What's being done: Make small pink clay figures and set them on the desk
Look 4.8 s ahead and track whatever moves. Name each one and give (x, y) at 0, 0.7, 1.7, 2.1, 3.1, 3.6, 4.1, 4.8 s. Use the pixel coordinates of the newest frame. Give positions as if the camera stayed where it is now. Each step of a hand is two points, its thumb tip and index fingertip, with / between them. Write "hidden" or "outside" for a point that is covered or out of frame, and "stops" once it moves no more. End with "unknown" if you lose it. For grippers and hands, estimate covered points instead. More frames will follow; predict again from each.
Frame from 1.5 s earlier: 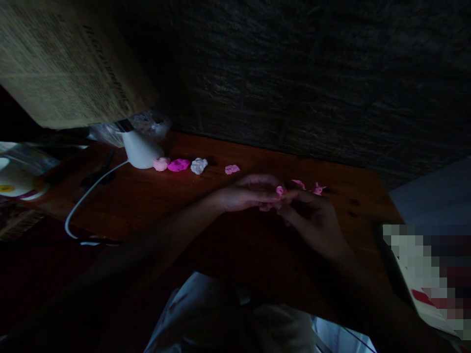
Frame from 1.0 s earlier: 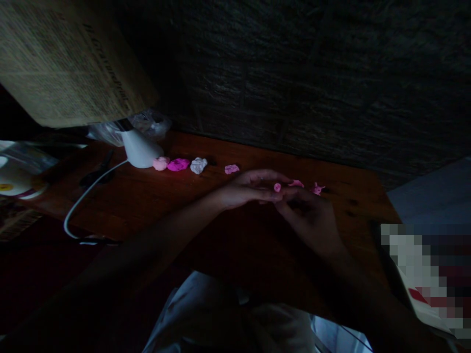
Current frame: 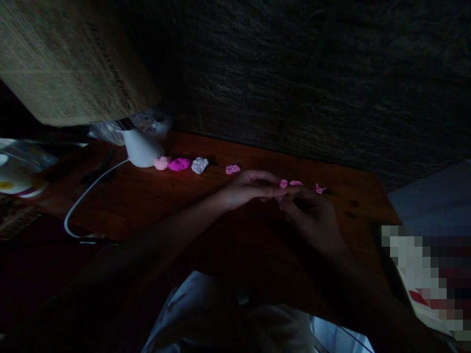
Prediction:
small pink clay rosebud: (283, 185) (267, 199) (270, 209) stops
tiny pink clay piece: hidden (259, 190) (280, 187) (281, 189) (275, 188) (277, 192) (283, 192) (282, 195)
left hand: (286, 193)/(285, 187) (260, 168)/(260, 158) (277, 191)/(281, 189) (282, 191)/(278, 190) (278, 189)/(282, 172) (280, 195)/(287, 182) (282, 195)/(288, 181) (281, 200)/(289, 180)
right hand: (276, 197)/(276, 200) (269, 205)/(265, 209) (278, 191)/(272, 197) (280, 191)/(275, 195) (277, 190)/(273, 192) (276, 191)/(278, 197) stops

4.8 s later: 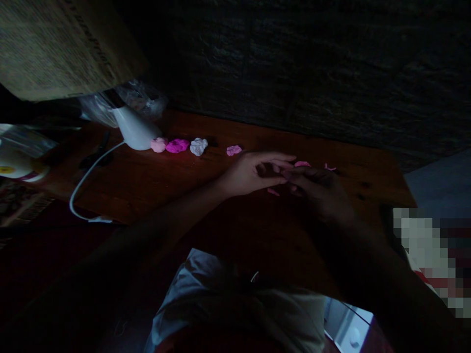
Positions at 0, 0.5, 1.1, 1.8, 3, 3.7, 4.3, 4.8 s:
tiny pink clay piece: (286, 176) (288, 175) (288, 173) (300, 159) (279, 165) (280, 164) (277, 167) (273, 160)
left hand: (285, 182)/(294, 160) (288, 183)/(297, 164) (289, 182)/(295, 163) outside/(344, 24) (279, 171)/(281, 165) (281, 174)/(279, 169) (283, 168)/(275, 171) (280, 160)/(271, 166)
right hand: (281, 174)/(281, 179) (283, 174)/(286, 181) (283, 171)/(285, 179) (302, 157)/(287, 161) (282, 168)/(273, 172) (282, 168)/(274, 174) (279, 175)/(271, 180) (276, 175)/(268, 179)

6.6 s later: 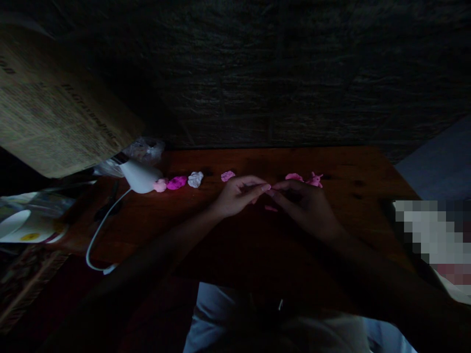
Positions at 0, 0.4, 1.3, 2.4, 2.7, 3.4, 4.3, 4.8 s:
small pink clay rosebud: (271, 208) (271, 208) (271, 208) (271, 208) (271, 208) (271, 209) (270, 191) (265, 189)
tiny pink clay piece: (269, 187) (265, 185) (270, 186) (269, 192) (268, 192) (277, 187) (281, 182) (279, 184)
left hand: (271, 188)/(268, 192) (268, 184)/(265, 193) (273, 190)/(269, 203) (265, 194)/(264, 207) (267, 197)/(262, 209) (274, 216)/(276, 211) (270, 194)/(270, 187) (264, 185)/(264, 181)
right hand: (269, 193)/(266, 194) (266, 193)/(266, 192) (269, 187)/(268, 190) (265, 194)/(264, 198) (265, 194)/(265, 202) (273, 186)/(275, 198) (279, 183)/(275, 183) (275, 185)/(272, 189)

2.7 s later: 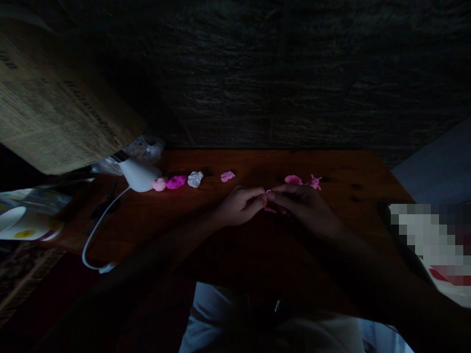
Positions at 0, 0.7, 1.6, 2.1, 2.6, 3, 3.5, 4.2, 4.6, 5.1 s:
small pink clay rosebud: (270, 210) (270, 210) (270, 192) (265, 191) (268, 193) (265, 186) (263, 183) (268, 187) stops
tiny pink clay piece: (268, 193) (277, 189) (281, 184) (279, 186) (278, 186) (276, 187) (278, 185) (279, 186) (281, 184) (277, 184)
left hand: (267, 198)/(261, 210) (273, 217)/(275, 213) (270, 195)/(269, 188) (263, 187)/(264, 182) (267, 193)/(269, 179) (268, 191)/(266, 183) (267, 191)/(266, 181) (270, 195)/(269, 185) stops
right hand: (265, 195)/(264, 203) (273, 187)/(275, 200) (279, 185)/(274, 184) (275, 187)/(272, 190) (274, 188)/(269, 190) (273, 190)/(268, 188) (275, 186)/(273, 184) (275, 190)/(280, 182) (279, 185)/(277, 180) (277, 187)/(276, 184)

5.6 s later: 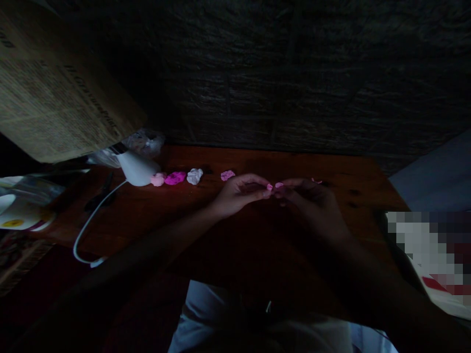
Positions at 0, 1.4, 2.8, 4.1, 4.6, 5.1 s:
left hand: (272, 196)/(269, 189) (269, 193)/(266, 186) (272, 194)/(269, 186) (272, 192)/(267, 185) (272, 191)/(267, 186) (271, 191)/(268, 179)
right hand: (278, 188)/(278, 186) (272, 192)/(269, 200) (272, 187)/(271, 185) stops

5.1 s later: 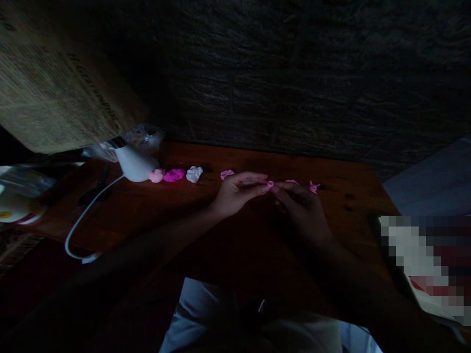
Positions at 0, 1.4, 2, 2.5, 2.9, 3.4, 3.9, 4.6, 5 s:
left hand: (271, 192)/(268, 180) (272, 193)/(269, 187) stops

